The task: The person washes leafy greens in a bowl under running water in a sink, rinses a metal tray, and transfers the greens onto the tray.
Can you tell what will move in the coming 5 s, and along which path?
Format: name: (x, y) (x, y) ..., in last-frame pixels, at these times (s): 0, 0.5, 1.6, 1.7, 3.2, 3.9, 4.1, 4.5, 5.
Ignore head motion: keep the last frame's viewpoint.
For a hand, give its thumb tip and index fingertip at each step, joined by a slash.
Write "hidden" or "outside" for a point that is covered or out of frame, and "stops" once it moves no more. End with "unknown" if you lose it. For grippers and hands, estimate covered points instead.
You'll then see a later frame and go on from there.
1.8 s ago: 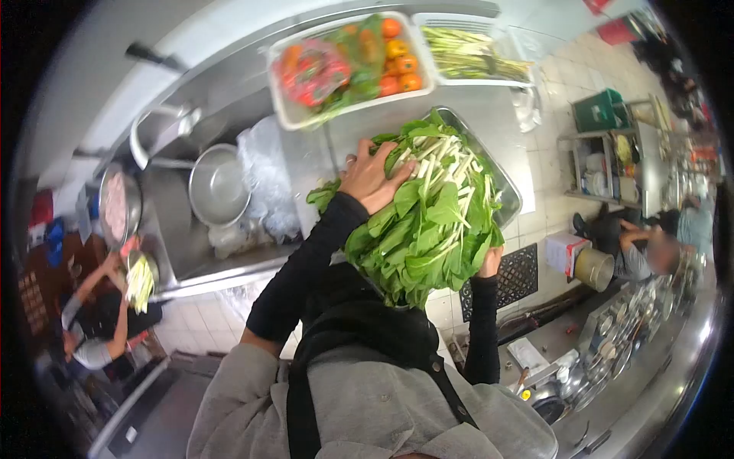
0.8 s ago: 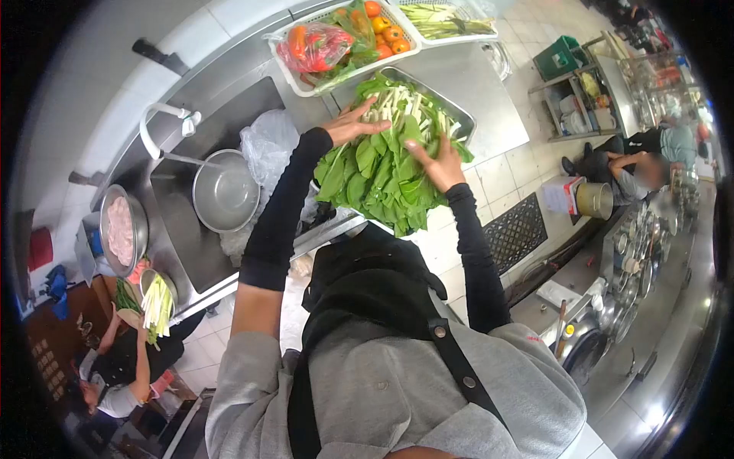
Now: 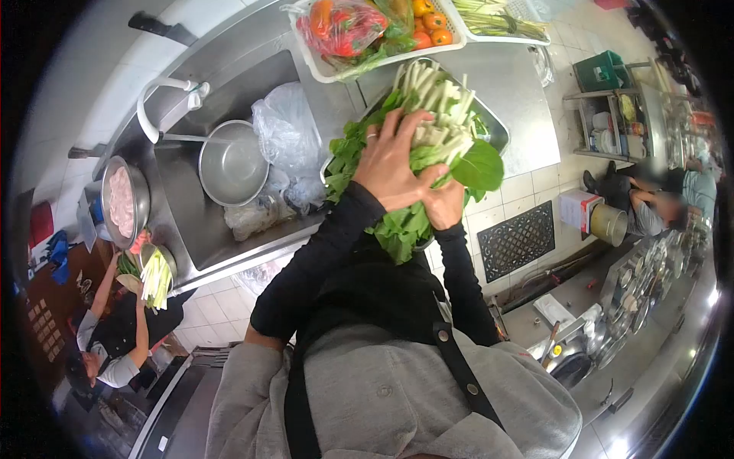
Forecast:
bunch of leafy greens: (415, 155) (258, 170) (241, 186) (243, 184) (241, 190) (251, 188) (240, 188) (238, 191) (231, 190)
left hand: (438, 167)/(428, 118) (239, 222)/(201, 160) (237, 194)/(221, 170) (238, 196)/(222, 170) (225, 211)/(211, 181) (241, 213)/(230, 187) (229, 189)/(228, 175) (235, 165)/(236, 163) (416, 115)/(419, 108)
right hand: (416, 178)/(431, 156) (276, 213)/(290, 211) (243, 202)/(251, 191) (245, 202)/(254, 193) (232, 206)/(218, 178) (244, 212)/(240, 195) (238, 197)/(241, 188) (292, 203)/(301, 173) (448, 198)/(497, 179)

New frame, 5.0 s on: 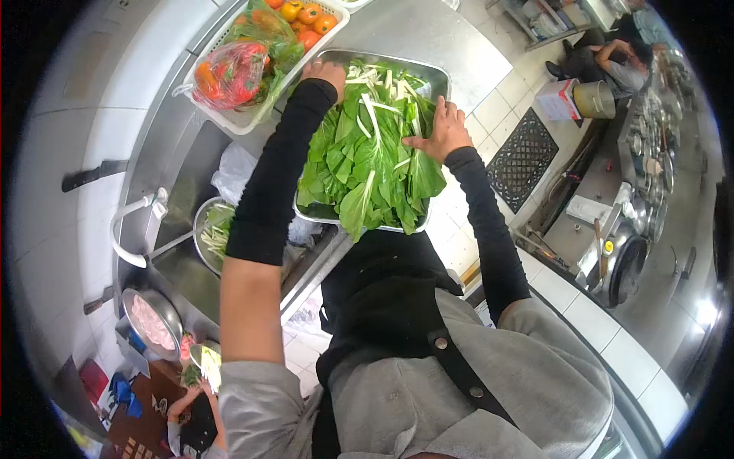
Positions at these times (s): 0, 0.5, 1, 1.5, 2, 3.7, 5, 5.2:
bunch of leafy greens: (373, 147) (374, 145) (383, 129) (395, 115) (249, 171) (232, 249) stops
bunch of leafy greens: hidden hidden (323, 173) (323, 173) (323, 173) (323, 173) (377, 162) (375, 163)
left hand: (334, 84)/(334, 75) (360, 126)/(323, 110) (391, 112)/(363, 89) (387, 137)/(370, 97) (250, 256)/(211, 209) (222, 248)/(219, 239) (359, 131)/(320, 130) (369, 126)/(370, 136)
right hand: (407, 142)/(445, 98) (388, 135)/(429, 109) (396, 114)/(412, 89) (403, 140)/(425, 101) (303, 201)/(355, 118) (237, 254)/(238, 248) (389, 143)/(426, 136) (382, 143)/(390, 138)

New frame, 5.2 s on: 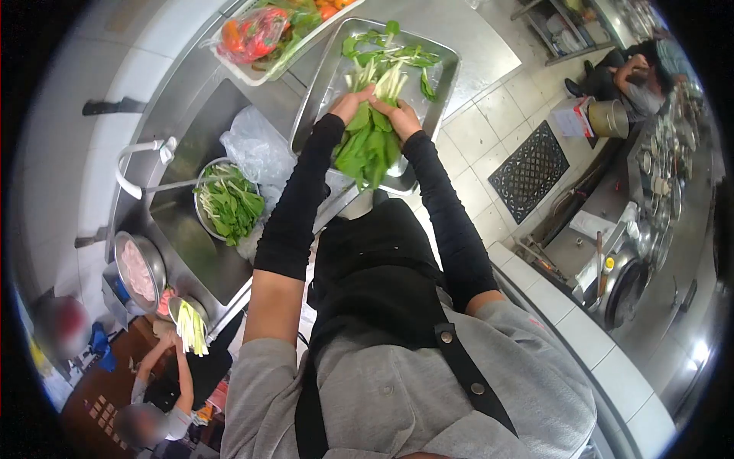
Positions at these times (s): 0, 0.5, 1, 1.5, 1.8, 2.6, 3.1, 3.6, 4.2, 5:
rectangular metal tray: (376, 103) (376, 103) (376, 103) (376, 103) (376, 103) (376, 103) (376, 103) (378, 109) (277, 191) (224, 211)
bunch of leafy greens: (370, 124) (337, 129) (230, 201) (243, 197) (244, 197) (249, 200) (236, 210) (230, 209) (230, 209) hidden
loose leaf scraps: (390, 52) (390, 52) (390, 52) (390, 52) (390, 52) (390, 52) (390, 52) (390, 52) (236, 162) (207, 226)
left hand: (368, 87)/(370, 101) (281, 116)/(288, 98) (202, 197)/(208, 197) (224, 191)/(206, 195) (221, 195)/(205, 199) (215, 200)/(201, 188) (203, 184)/(205, 182) (303, 108)/(301, 92) (250, 258)/(241, 251) (238, 252)/(237, 251)
right hand: (377, 101)/(387, 103) (290, 127)/(300, 100) (201, 200)/(209, 182) (227, 198)/(225, 177) (231, 199)/(230, 179) (217, 209)/(210, 184) (209, 179)/(209, 176) (436, 109)/(456, 105) (303, 160)/(305, 151) (183, 197)/(190, 185)

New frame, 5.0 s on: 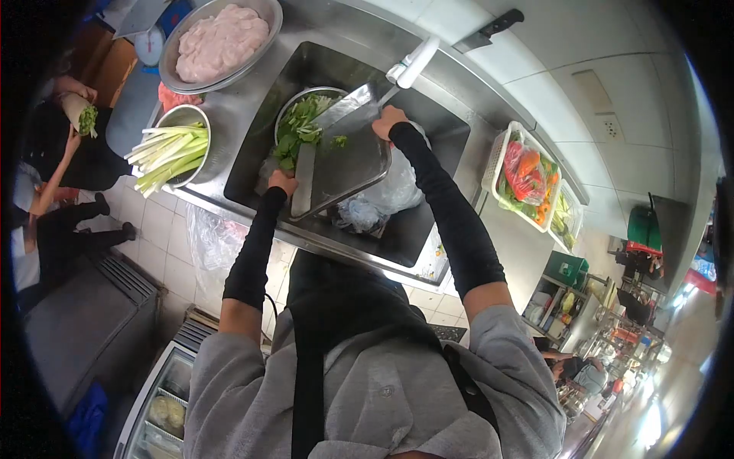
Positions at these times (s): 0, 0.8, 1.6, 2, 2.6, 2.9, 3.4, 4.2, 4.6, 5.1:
rectangular metal tray: (341, 155) (344, 144) (380, 164) (412, 174) (435, 161) (461, 148) (505, 197) (490, 263) stops
left hand: (293, 181)/(290, 176) (296, 151)/(296, 143) (354, 127)/(351, 129) (346, 150)/(338, 137) (378, 103)/(380, 97) (374, 109)/(369, 110) (312, 138)/(311, 137) (363, 105)/(358, 105) (308, 147)/(290, 127) (325, 139)/(321, 103)
right hand: (375, 122)/(384, 123) (389, 136)/(394, 139) (411, 176)/(425, 176) (425, 210)/(444, 204) (434, 210)/(444, 205) (448, 198)/(457, 193) (497, 261)/(502, 258) (475, 313)/(476, 310) (428, 190)/(437, 171) (334, 127)/(353, 124)

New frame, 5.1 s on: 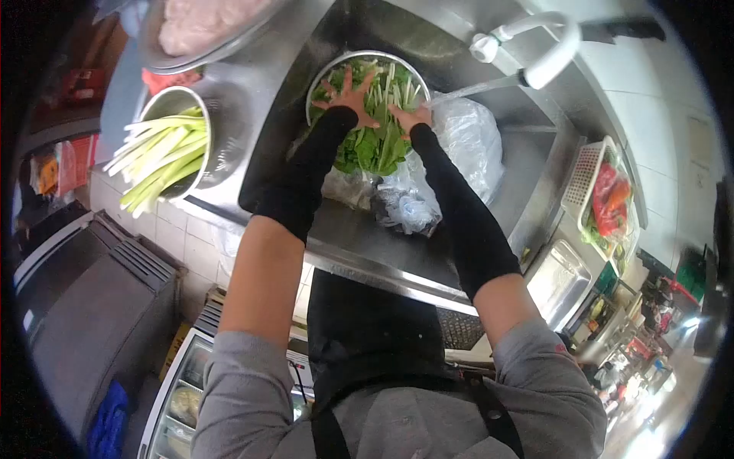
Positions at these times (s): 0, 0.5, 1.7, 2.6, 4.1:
small bunch of leafy greens: hidden hidden (401, 128) (412, 131) (426, 113)
left hand: (378, 125)/(373, 75) (374, 128)/(376, 84) (408, 75)/(399, 73) (441, 94)/(431, 62) (441, 101)/(437, 81)
right hand: (388, 107)/(411, 103) (387, 114)/(407, 115) (409, 123)/(418, 117) (421, 116)/(420, 107) (432, 99)/(439, 88)

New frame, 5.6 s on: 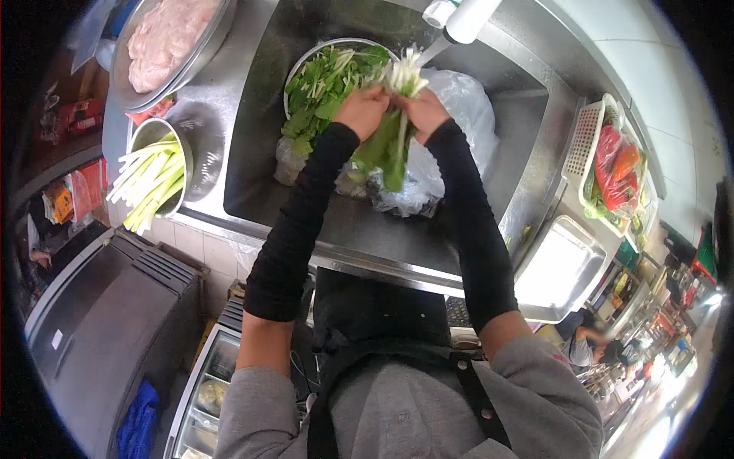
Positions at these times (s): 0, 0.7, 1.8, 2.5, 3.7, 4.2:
small bunch of leafy greens: (392, 120) (516, 228) (555, 249) stops
small bunch of leafy greens: hidden hidden hidden hidden (361, 114) (376, 100)
left hand: (384, 102)/(383, 91) (378, 75)/(378, 72) (393, 170)/(395, 162) (519, 296)/(530, 260) (348, 96)/(331, 65) (387, 83)/(369, 73)
right hand: (393, 96)/(391, 91) (543, 218)/(541, 208) (572, 272)/(560, 280) (595, 264)/(595, 255) (358, 98)/(387, 97) (375, 97)/(384, 95)

